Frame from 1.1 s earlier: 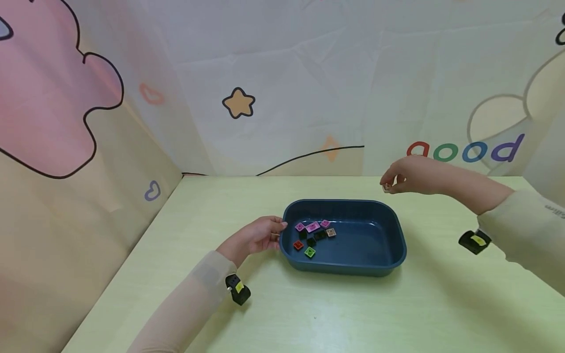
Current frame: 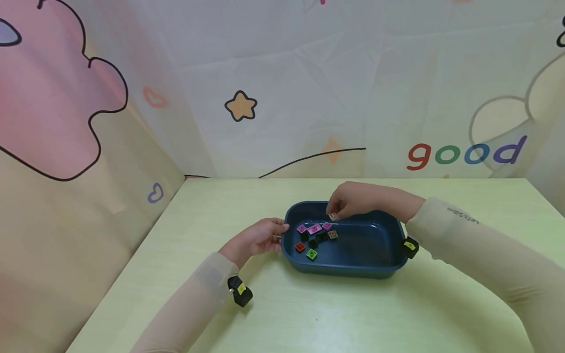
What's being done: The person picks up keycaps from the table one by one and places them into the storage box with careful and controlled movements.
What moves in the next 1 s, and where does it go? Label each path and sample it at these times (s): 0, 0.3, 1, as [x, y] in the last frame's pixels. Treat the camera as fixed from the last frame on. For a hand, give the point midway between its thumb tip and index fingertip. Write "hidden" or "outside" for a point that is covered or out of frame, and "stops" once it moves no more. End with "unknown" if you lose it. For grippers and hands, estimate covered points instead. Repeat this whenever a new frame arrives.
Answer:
small beige keycap: [334, 217] [327, 225] [323, 236]
right hand: [330, 215] [325, 222] [322, 234]

